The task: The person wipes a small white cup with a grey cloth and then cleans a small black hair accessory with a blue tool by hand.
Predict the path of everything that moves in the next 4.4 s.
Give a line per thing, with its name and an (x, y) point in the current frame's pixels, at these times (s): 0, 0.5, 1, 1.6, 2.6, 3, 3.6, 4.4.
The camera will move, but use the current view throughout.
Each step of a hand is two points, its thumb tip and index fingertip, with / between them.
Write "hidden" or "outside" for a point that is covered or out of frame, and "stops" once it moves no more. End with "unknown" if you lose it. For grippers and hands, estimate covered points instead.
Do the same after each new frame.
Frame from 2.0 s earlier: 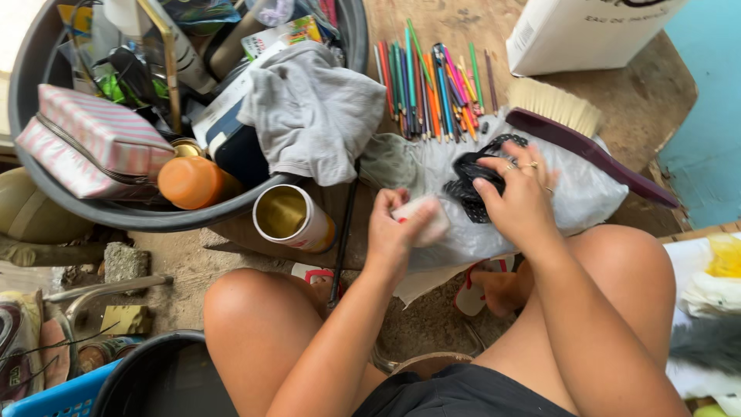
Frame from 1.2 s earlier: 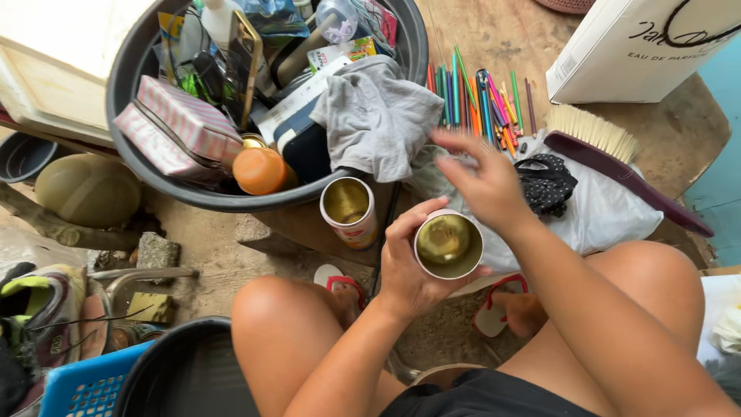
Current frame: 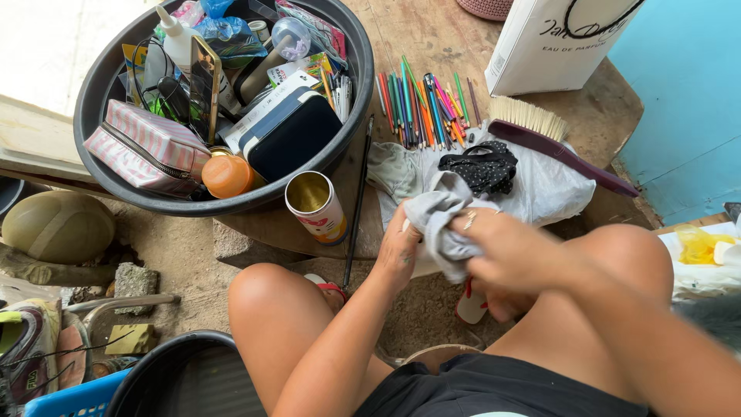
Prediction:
small white cup with a face: (401, 208) (404, 214) (420, 231) (428, 235) (436, 243) (428, 210) hidden hidden
grey cloth: (442, 220) (471, 220) (449, 206) (455, 265) (470, 267) (470, 205) (431, 189) (437, 181)
left hand: (423, 214)/(433, 199) (365, 198)/(394, 189) (399, 205)/(413, 202) (414, 204)/(427, 210) (425, 207)/(446, 226) (443, 227)/(413, 193) (433, 212)/(440, 203) (403, 202)/(425, 203)
right hand: (469, 254)/(443, 230) (487, 212)/(459, 184) (447, 225)/(469, 195) (466, 280)/(429, 238) (467, 275)/(447, 266) (480, 180)/(466, 204) (428, 209)/(435, 183) (416, 219)/(442, 175)

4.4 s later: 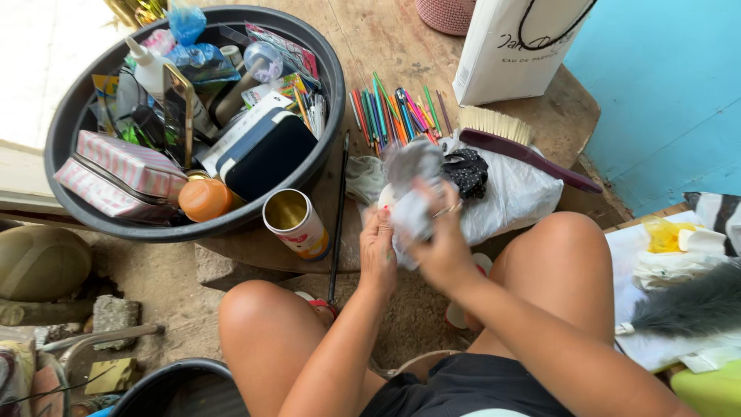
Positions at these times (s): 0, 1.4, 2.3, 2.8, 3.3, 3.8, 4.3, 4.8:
small white cup with a face: hidden hidden (389, 211) (345, 206) (265, 212) (253, 209) (283, 171) (312, 152)
grey cloth: (413, 191) (413, 208) (389, 191) (425, 177) (366, 125) (288, 135) (305, 138) (305, 138)
left hand: (384, 213)/(406, 213) (374, 207)/(399, 205) (406, 218)/(393, 207) (364, 220)/(345, 208) (272, 228)/(266, 221) (254, 228)/(246, 216) (312, 229)/(241, 196) (332, 219)/(274, 196)
right hand: (396, 229)/(418, 185) (401, 246)/(422, 203) (409, 189)/(384, 191) (440, 156)/(433, 150) (371, 158)/(375, 118) (323, 170)/(294, 144) (295, 194)/(285, 136) (323, 182)/(317, 109)

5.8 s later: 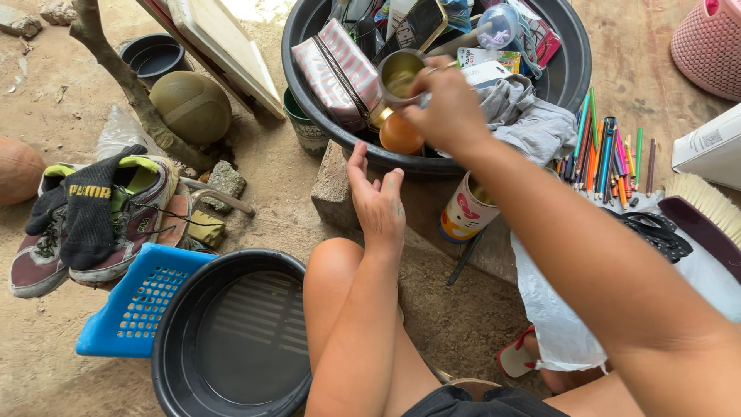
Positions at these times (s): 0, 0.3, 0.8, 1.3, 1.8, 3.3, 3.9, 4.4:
small white cup with a face: (403, 79) (449, 126) (430, 120) stops
black polka-dot cloth: (654, 234) (654, 234) (654, 234) (654, 234) (654, 234) (620, 236) (711, 233) (721, 269)
left hand: (396, 168)/(363, 143) (422, 182)/(392, 146) (446, 186)/(425, 145) (553, 225)/(560, 187) (624, 269)/(634, 243) (546, 250)/(549, 233) (521, 269)/(526, 228) (536, 256)/(537, 241)
right hand: (396, 109)/(413, 99) (454, 153)/(469, 136) (475, 189)/(479, 157) outside outside (633, 238)/(633, 230) outside outside

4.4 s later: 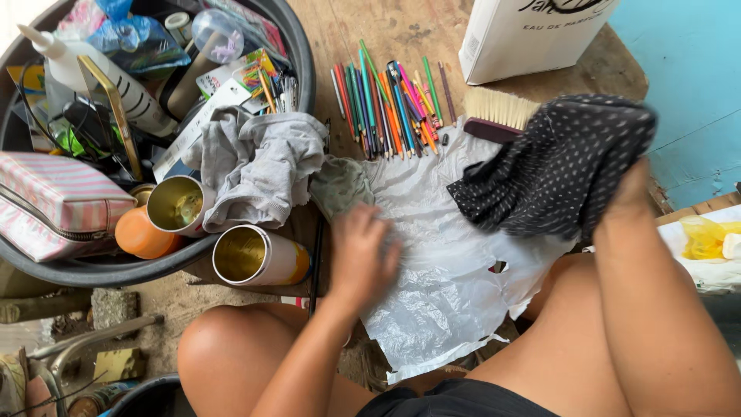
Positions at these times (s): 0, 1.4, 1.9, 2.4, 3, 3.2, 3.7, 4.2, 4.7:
black polka-dot cloth: (556, 168) (476, 209) stops
tiny dark cap piece: (445, 139) hidden hidden hidden hidden hidden hidden hidden outside
left hand: (397, 244)/(390, 228) (449, 189)/(456, 176) (434, 237)/(415, 209) (410, 219)/(388, 195) (411, 218)/(386, 194) (410, 218)/(385, 194) (410, 215)/(385, 192) (415, 217)/(394, 189) outside
right hand: (621, 128)/(587, 126) (487, 159)/(464, 161) (462, 190)/(449, 186) (431, 177)/(418, 167) (455, 71)/(453, 67) (435, 93)/(435, 84) (434, 110)/(433, 104) (586, 216)/(576, 206) outside

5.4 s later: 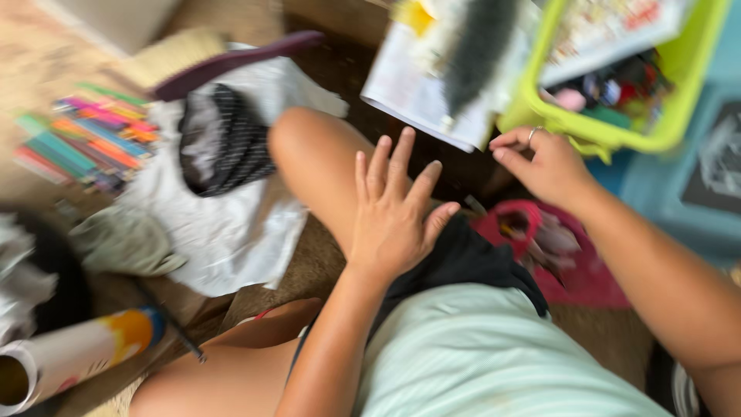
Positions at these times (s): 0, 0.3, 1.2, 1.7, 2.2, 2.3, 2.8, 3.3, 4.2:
black polka-dot cloth: (223, 139) (223, 139) (223, 139) (223, 139) (223, 139) (223, 139) (240, 150) (220, 161) (192, 187)
small blue pencil sharpener: hidden hidden hidden hidden (202, 148) (210, 166) (216, 220) (211, 194) (215, 194)
left hand: (457, 206)/(435, 163) (362, 186)/(326, 153) (116, 143)/(106, 135) (104, 105)/(103, 101) (154, 149)/(162, 137) (167, 172)/(181, 166) (183, 237)/(192, 230) (161, 219)/(178, 206) (180, 211)/(176, 206)
right hand: (499, 156)/(498, 148) (350, 154)/(342, 148) (157, 163)/(156, 155) (178, 151)/(174, 145) (152, 140)/(141, 129) (164, 157)/(160, 150) (257, 183)/(238, 175) (186, 120)/(166, 129) (173, 196)/(168, 198)

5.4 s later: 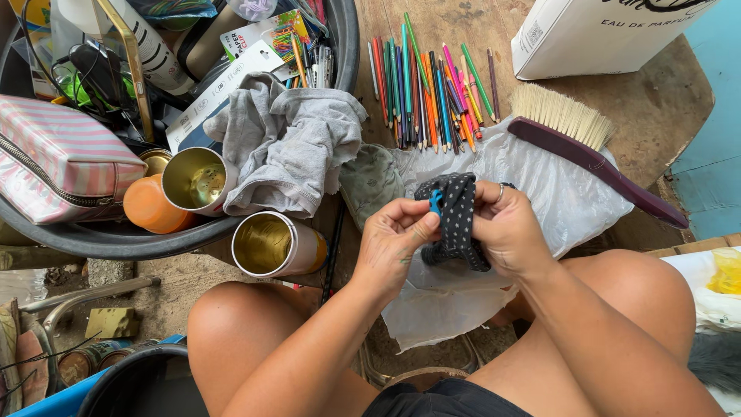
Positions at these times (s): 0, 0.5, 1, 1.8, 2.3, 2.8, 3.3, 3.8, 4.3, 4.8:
black polka-dot cloth: (454, 219) (462, 220) (459, 217) (468, 216) (464, 220) (465, 222) (465, 211) (458, 216) (459, 215) (473, 224)
small blue pencil sharpener: (435, 202) (440, 203) (442, 205) (440, 213) (441, 209) (441, 211) (433, 198) (430, 197) (431, 201) (448, 215)
left hand: (433, 218)/(433, 210) (438, 215)/(442, 209) (440, 220)/(442, 215) (420, 206)/(440, 210) (430, 212)/(437, 204) (446, 223)/(447, 210) (425, 205)/(434, 189) (434, 207)/(437, 191) (422, 202)/(433, 199) (452, 218)/(439, 206)
right hand: (456, 210)/(454, 199) (457, 219)/(450, 213) (461, 204)/(448, 202) (476, 203)/(462, 199) (462, 213)/(448, 210) (458, 208)/(453, 215) (468, 202)/(453, 196) (450, 214)/(448, 198) (450, 219)/(443, 205) (474, 206)/(465, 199)

